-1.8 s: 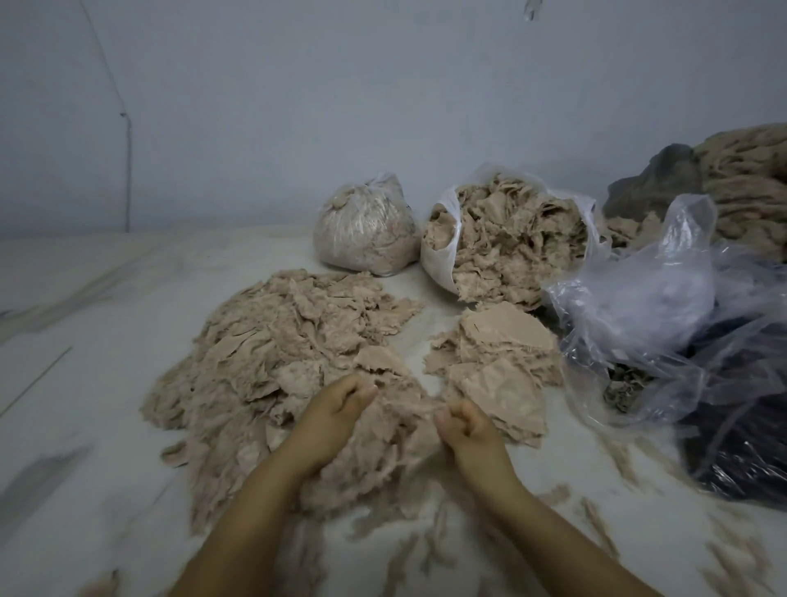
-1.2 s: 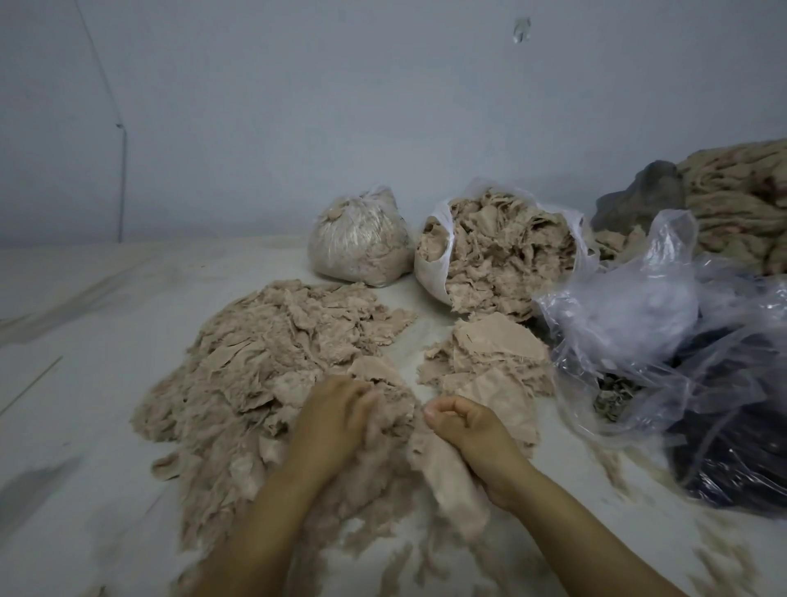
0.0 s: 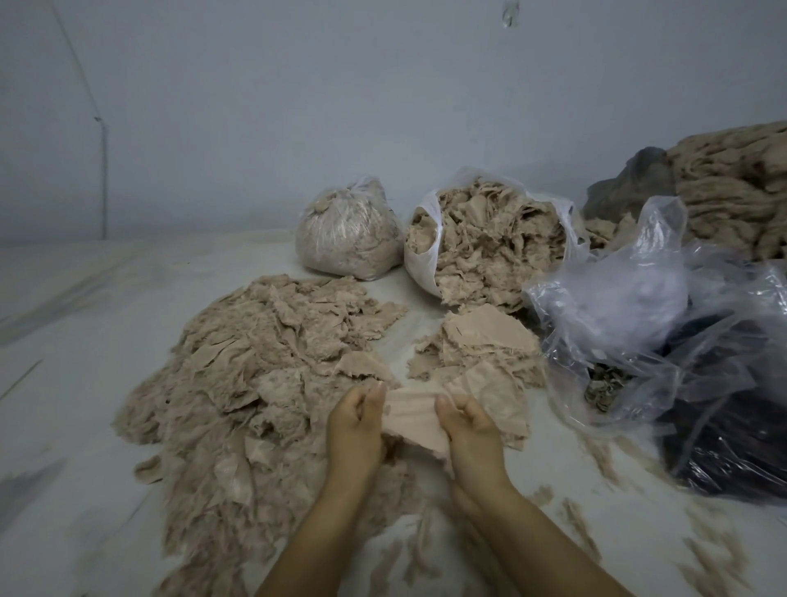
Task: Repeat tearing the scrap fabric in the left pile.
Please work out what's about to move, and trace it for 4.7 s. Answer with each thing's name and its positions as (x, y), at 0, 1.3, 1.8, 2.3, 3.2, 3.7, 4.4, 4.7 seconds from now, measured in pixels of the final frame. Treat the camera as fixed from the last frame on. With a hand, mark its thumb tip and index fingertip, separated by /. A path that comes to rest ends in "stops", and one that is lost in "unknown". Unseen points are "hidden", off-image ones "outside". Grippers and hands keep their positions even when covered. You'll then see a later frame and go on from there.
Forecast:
beige fabric scrap: (414, 418) (488, 381) (488, 381) (488, 381) (488, 381) hidden hidden hidden
beige fabric scrap: hidden (375, 441) (401, 420) (402, 415) (424, 408) (470, 383) (479, 385) (479, 385)
left hand: (380, 382)/(390, 407) (384, 405)/(366, 436) (342, 381)/(343, 413) (381, 411)/(397, 400) (394, 390)/(401, 398) (361, 405)/(365, 424) (389, 412)/(399, 403) (373, 408)/(379, 422)
right hand: (434, 399)/(428, 404) (383, 417)/(381, 418) (419, 391)/(421, 389) (427, 406)/(424, 365) (433, 363)/(439, 389) (494, 356)/(501, 356) (419, 423)/(409, 417) (451, 432)/(446, 439)

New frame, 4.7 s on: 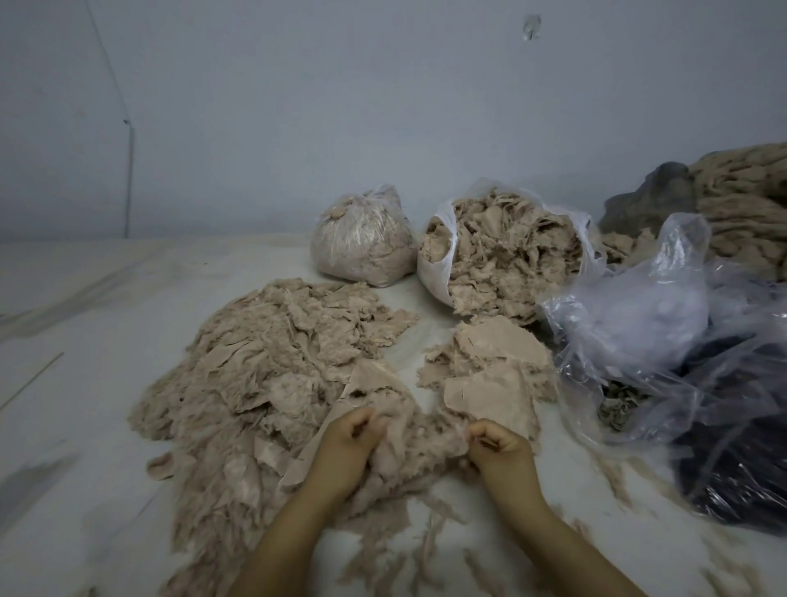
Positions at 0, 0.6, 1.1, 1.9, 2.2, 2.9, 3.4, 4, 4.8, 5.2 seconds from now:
beige fabric scrap: (416, 446) (404, 443) (406, 444) (430, 435) (386, 428) (431, 436) (491, 389) stops
beige fabric scrap: hidden hidden hidden hidden hidden hidden (417, 482) (410, 449) (425, 462) (418, 471)
left hand: (383, 416)/(388, 430) (389, 404)/(400, 413) (403, 399)/(417, 420) (350, 400)/(357, 429) (386, 382)/(413, 411) (391, 394)/(410, 401) (421, 504)/(421, 464) (359, 458)/(363, 479) (398, 401)/(396, 422) (397, 401)/(393, 423)
right hand: (460, 443)/(455, 451) (390, 469)/(395, 455) (412, 417)/(405, 438) (459, 374)/(453, 387) (402, 432)/(389, 442) (448, 391)/(438, 408) (411, 456)/(423, 448) (477, 403)/(478, 419) (455, 416)/(449, 423) (413, 437)/(434, 449)

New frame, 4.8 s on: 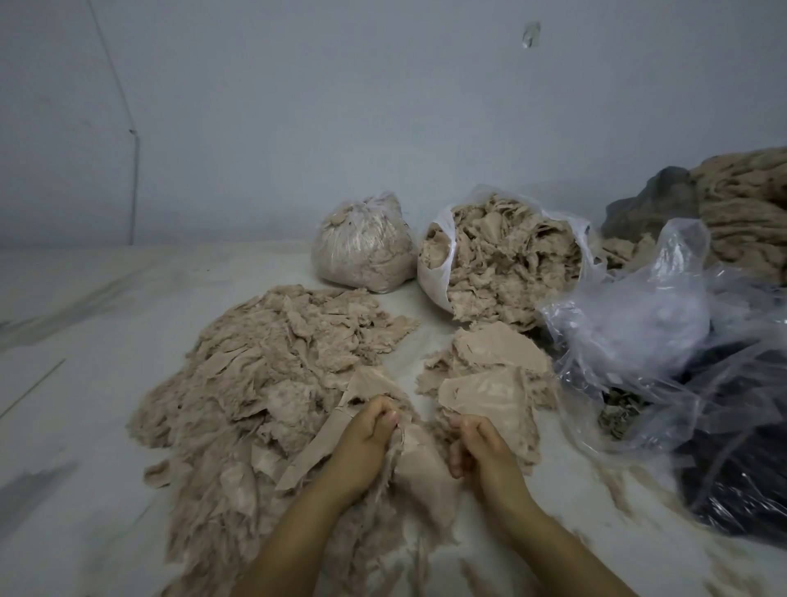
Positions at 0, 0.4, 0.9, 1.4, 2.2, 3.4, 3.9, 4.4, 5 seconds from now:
beige fabric scrap: (421, 471) (413, 481) (435, 490) (453, 458) (399, 455) (481, 393) (502, 410) stops
beige fabric scrap: hidden hidden hidden hidden hidden hidden (378, 412) (407, 482) (390, 452)
left hand: (395, 409)/(392, 430) (393, 409)/(389, 432) (424, 421)/(422, 429) (363, 410)/(365, 430) (387, 401)/(396, 422) (361, 416)/(353, 402) (391, 411)/(403, 416) (406, 420)/(418, 432) (386, 392)/(397, 396)
right hand: (451, 424)/(445, 431) (409, 446)/(430, 458) (403, 466)/(412, 414) (472, 409)/(466, 419) (454, 422)/(465, 454) (487, 397)/(484, 389) (390, 405)/(378, 437) (402, 415)/(411, 447) (453, 432)/(462, 460)

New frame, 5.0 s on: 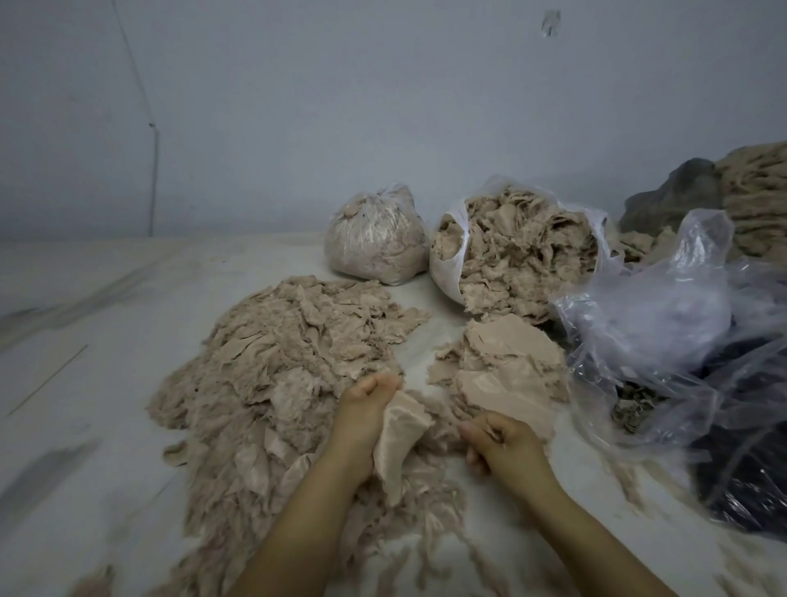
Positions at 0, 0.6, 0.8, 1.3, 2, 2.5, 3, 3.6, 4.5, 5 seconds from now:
beige fabric scrap: (400, 437) (433, 437) (407, 401) (416, 408) (507, 382) (507, 382) (507, 382) (507, 382) (507, 382) hidden
beige fabric scrap: hidden hidden hidden hidden (446, 443) (420, 402) (451, 438) (417, 446) (448, 443) (472, 397)
left hand: (397, 378)/(407, 382) (442, 384)/(435, 397) (391, 361)/(401, 372) (387, 366)/(398, 385) (440, 429)/(445, 417) (419, 404)/(424, 379) (446, 410)/(459, 410) (429, 413)/(437, 429) (422, 413)/(444, 419) (383, 369)/(398, 395)
right hand: (463, 420)/(471, 447) (444, 383)/(437, 399) (455, 394)/(449, 414) (447, 399)/(446, 404) (439, 449)/(459, 440) (430, 376)/(424, 389) (471, 385)/(473, 408) (500, 409)/(515, 439) (467, 402)/(465, 423) (501, 355)/(498, 383)

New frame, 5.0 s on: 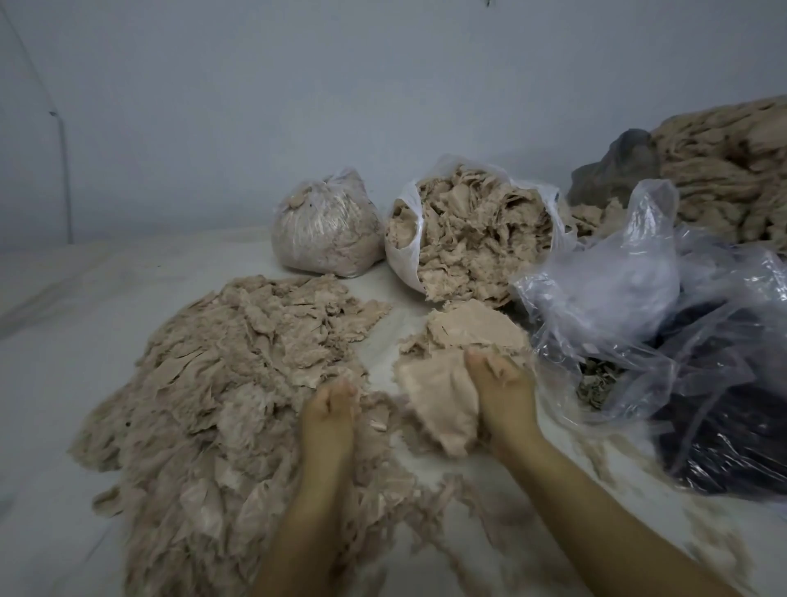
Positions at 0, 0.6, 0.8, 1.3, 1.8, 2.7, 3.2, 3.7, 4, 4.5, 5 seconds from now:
beige fabric scrap: (440, 396) (475, 382) (475, 382) (475, 382) (475, 382) (475, 382) (475, 382) (475, 382) (475, 382) (475, 382) hidden
beige fabric scrap: hidden (362, 472) (374, 467) (390, 463) (390, 463) (408, 460) (399, 462) (409, 448) (414, 435) (417, 422) (467, 378)
left hand: (342, 378)/(360, 404) (302, 449)/(333, 438) (291, 440)/(318, 425) (353, 462)/(349, 454) (408, 441)/(408, 420) (402, 418)/(401, 437) (397, 405)/(394, 430) (410, 417)/(398, 455) (395, 439)/(375, 472) (398, 413)/(397, 430) (407, 415)/(367, 450)
right hand: (467, 349)/(465, 379) (390, 449)/(406, 458) (406, 425)/(420, 435) (394, 418)/(399, 436) (389, 411)/(391, 443) (408, 403)/(395, 417) (399, 403)/(407, 425) (412, 393)/(423, 421) (423, 379)/(443, 411) (409, 375)/(401, 380) (473, 336)/(479, 360)

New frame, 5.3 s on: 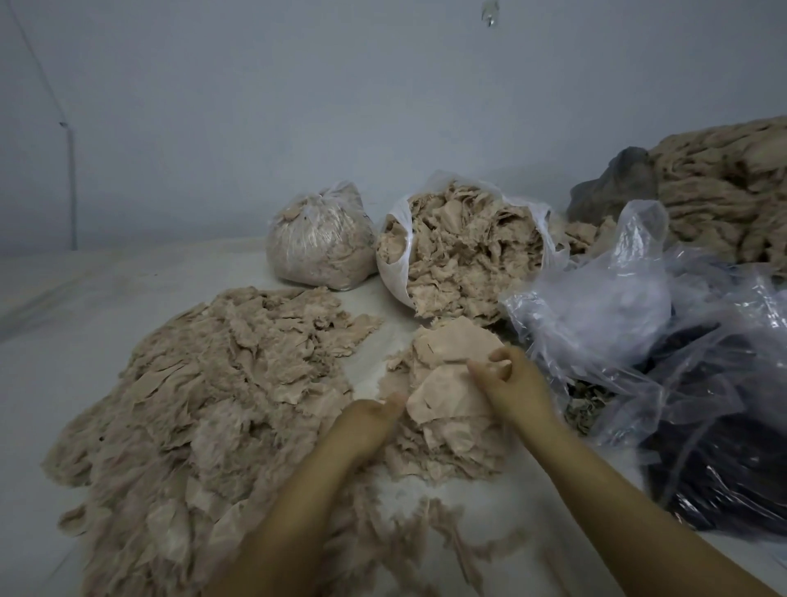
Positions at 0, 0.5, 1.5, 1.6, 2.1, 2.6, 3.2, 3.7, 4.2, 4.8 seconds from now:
stack of flattened beige fabric pieces: (453, 425) (469, 399) (461, 353) stops
beige fabric scrap: (448, 394) (465, 372) hidden hidden hidden hidden hidden hidden hidden hidden
beige fabric scrap: hidden hidden hidden hidden (332, 502) (341, 483) (355, 486) (353, 476) (362, 475) (408, 455)
left hand: (406, 386)/(402, 428) (449, 390)/(441, 386) (382, 361)/(383, 353) (366, 382)/(370, 376) (304, 488)/(320, 448) (308, 455)/(314, 443) (365, 428)/(368, 424) (324, 402)/(336, 412) (320, 398)/(331, 422) (324, 401)/(336, 416)
right hand: (468, 359)/(483, 362) (475, 397)/(478, 388) (433, 354)/(433, 320) (419, 388)/(415, 354) (411, 493)/(396, 476) (384, 489)/(375, 525) (376, 428)/(366, 440) (365, 435)/(369, 463) (358, 450)/(358, 451) (410, 415)/(413, 417)

